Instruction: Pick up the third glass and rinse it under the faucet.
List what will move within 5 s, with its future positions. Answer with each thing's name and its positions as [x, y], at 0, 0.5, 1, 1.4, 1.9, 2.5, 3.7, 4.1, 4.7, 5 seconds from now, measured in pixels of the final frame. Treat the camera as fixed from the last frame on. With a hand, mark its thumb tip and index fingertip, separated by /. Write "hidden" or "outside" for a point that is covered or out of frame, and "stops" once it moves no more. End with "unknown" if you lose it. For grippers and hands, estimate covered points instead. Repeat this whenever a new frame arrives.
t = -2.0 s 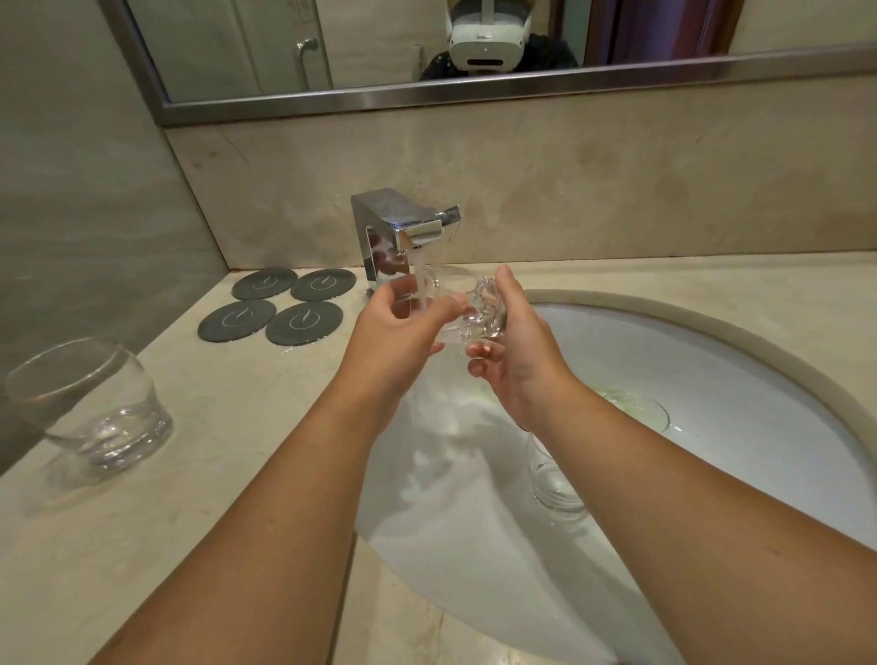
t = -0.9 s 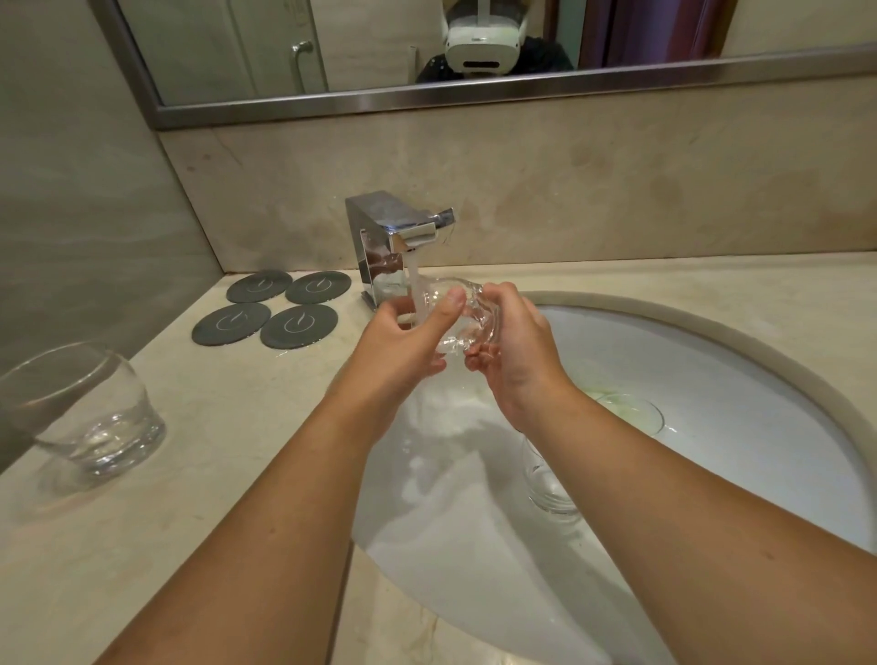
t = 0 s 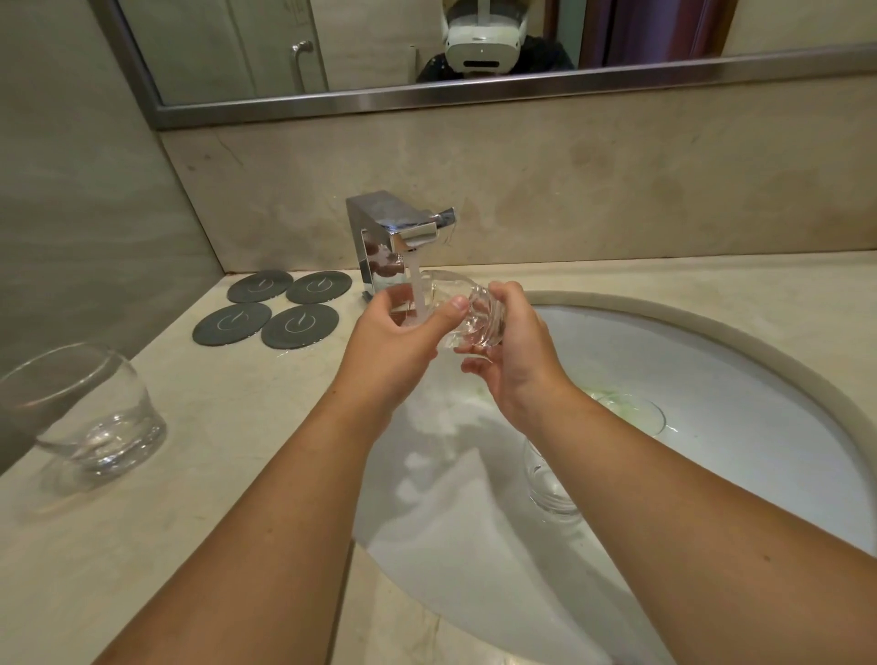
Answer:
left hand: [473, 297]/[436, 289] [462, 293]/[427, 298] [470, 318]/[433, 280] [466, 299]/[428, 283] [469, 290]/[434, 293] [478, 306]/[431, 279] [468, 317]/[425, 269] [458, 291]/[412, 287] [459, 287]/[415, 281] [440, 294]/[418, 291]

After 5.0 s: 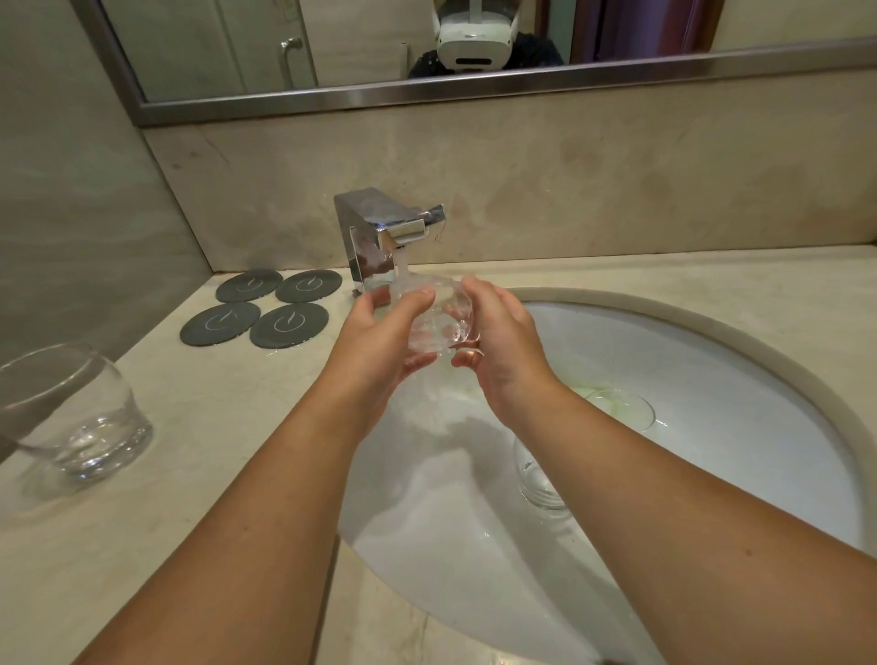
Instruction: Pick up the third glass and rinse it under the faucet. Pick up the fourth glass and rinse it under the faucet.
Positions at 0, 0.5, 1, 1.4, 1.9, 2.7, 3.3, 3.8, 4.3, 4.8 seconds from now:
clear glass tumbler: [432, 313] [441, 313] [444, 312] [437, 315] [460, 317] [484, 348] [508, 360] [520, 399] [521, 390] [547, 389]
left hand: [429, 291]/[408, 289] [442, 286]/[407, 286] [449, 323]/[426, 271] [441, 294]/[394, 277] [431, 315]/[437, 322] [508, 343]/[468, 316] [559, 371]/[529, 320] [573, 410]/[550, 369] [578, 383]/[536, 333] [305, 423]/[273, 348]
right hand: [461, 280]/[458, 290] [472, 298]/[454, 301] [473, 288]/[456, 308] [437, 281]/[472, 270] [445, 265]/[496, 243] [523, 303]/[528, 300] [592, 277]/[582, 283] [600, 276]/[585, 278] [571, 273]/[555, 272] [302, 360]/[306, 296]

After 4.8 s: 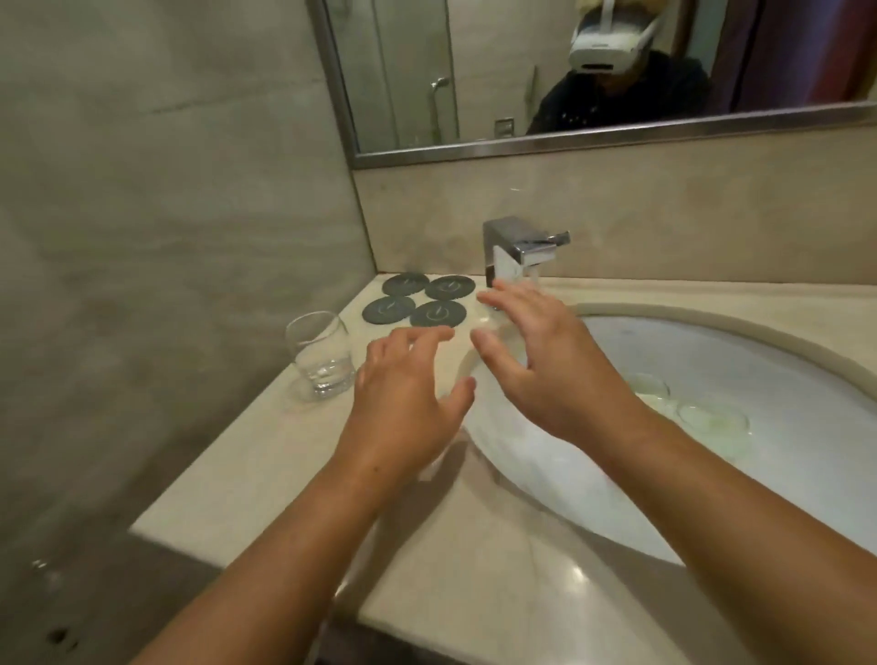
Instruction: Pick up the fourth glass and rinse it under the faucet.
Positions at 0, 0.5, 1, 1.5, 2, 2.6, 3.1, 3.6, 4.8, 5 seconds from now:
clear glass tumbler: [321, 354] [321, 354] [349, 350] [502, 307] [529, 313] [535, 316] [537, 320] [543, 313] stops
left hand: [469, 375]/[450, 326] [338, 367]/[274, 334] [368, 330]/[325, 314] [514, 292]/[470, 294] [537, 318]/[497, 306] [540, 344]/[522, 313] [550, 341]/[525, 309] [563, 332]/[528, 296] [544, 304]/[520, 296] [560, 328]/[525, 279]
right hand: [477, 333]/[478, 294] [382, 389]/[388, 337] [429, 360]/[437, 322] [516, 299]/[507, 334] [534, 304]/[515, 325] [525, 325]/[544, 304] [526, 316]/[546, 309] [551, 295]/[537, 330] [559, 307]/[549, 305] [562, 294]/[564, 304]

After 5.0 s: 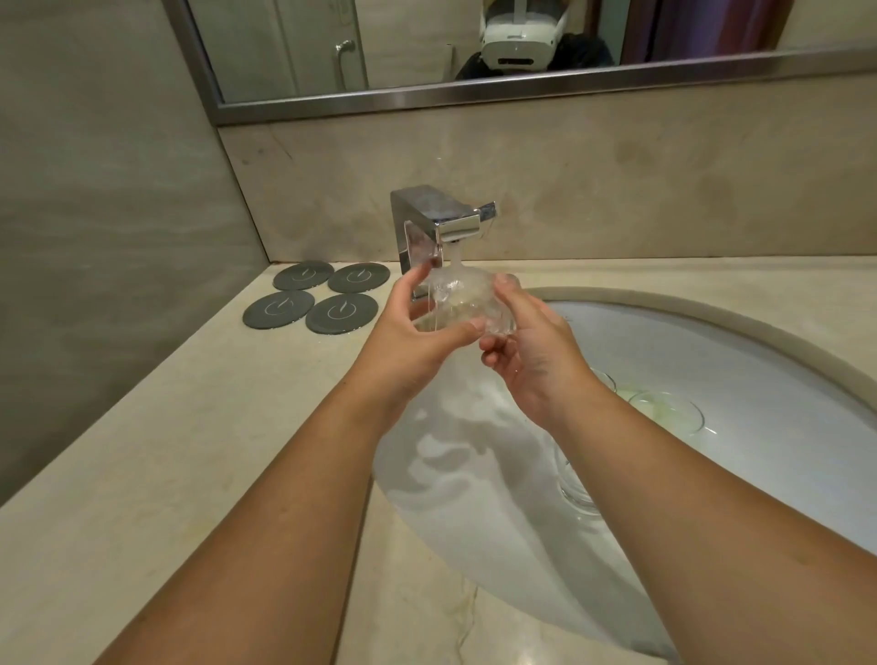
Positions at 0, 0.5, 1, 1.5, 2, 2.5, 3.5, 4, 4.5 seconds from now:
left hand: [490, 322]/[443, 261] [495, 310]/[448, 278] [487, 306]/[443, 276] [488, 311]/[448, 272] [479, 297]/[440, 278] [484, 301]/[450, 272] [497, 319]/[440, 257] [480, 301]/[455, 287] [484, 308]/[453, 283]
right hand: [490, 278]/[493, 291] [487, 288]/[485, 290] [491, 287]/[476, 290] [501, 265]/[482, 298] [498, 271]/[477, 292] [507, 282]/[486, 271] [492, 277]/[511, 266] [485, 297]/[493, 288] [502, 279]/[483, 295]

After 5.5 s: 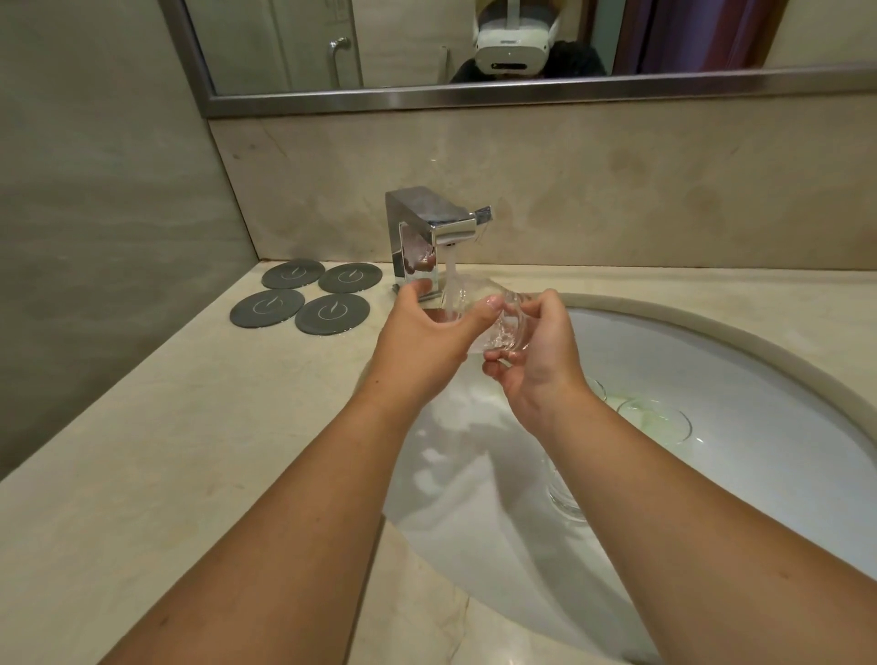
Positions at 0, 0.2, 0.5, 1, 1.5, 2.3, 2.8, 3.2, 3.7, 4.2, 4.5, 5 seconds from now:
left hand: [508, 294]/[436, 274] [508, 297]/[439, 263] [523, 299]/[446, 266] [512, 306]/[444, 262] [514, 298]/[437, 270] [505, 305]/[440, 270] [511, 299]/[444, 281] [497, 323]/[445, 269] [507, 300]/[434, 267] [518, 300]/[443, 270] [500, 309]/[436, 271] [506, 298]/[443, 278]
right hand: [517, 310]/[496, 310] [525, 279]/[490, 305] [515, 293]/[501, 308] [518, 289]/[495, 311] [512, 293]/[491, 305] [514, 285]/[486, 308] [511, 293]/[495, 307] [506, 284]/[479, 309] [502, 300]/[482, 310] [507, 299]/[494, 313] [505, 289]/[482, 312] [503, 297]/[489, 310]

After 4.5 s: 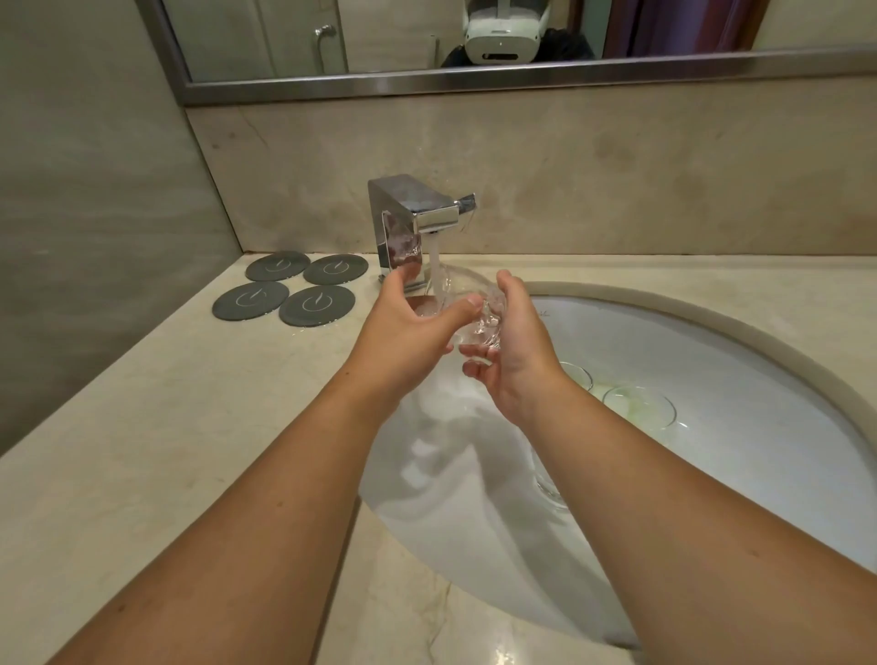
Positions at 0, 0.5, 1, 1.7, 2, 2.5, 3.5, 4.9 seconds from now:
left hand: [484, 297]/[421, 260] [489, 286]/[428, 267] [487, 311]/[423, 258] [485, 304]/[424, 254] [483, 292]/[425, 266] [491, 322]/[432, 263] [500, 300]/[430, 258] [478, 318]/[443, 245]
right hand: [490, 277]/[468, 301] [488, 285]/[474, 299] [492, 290]/[473, 306] [494, 289]/[477, 307] [494, 290]/[476, 301] [490, 265]/[493, 290] [501, 281]/[480, 300] [495, 277]/[477, 301]

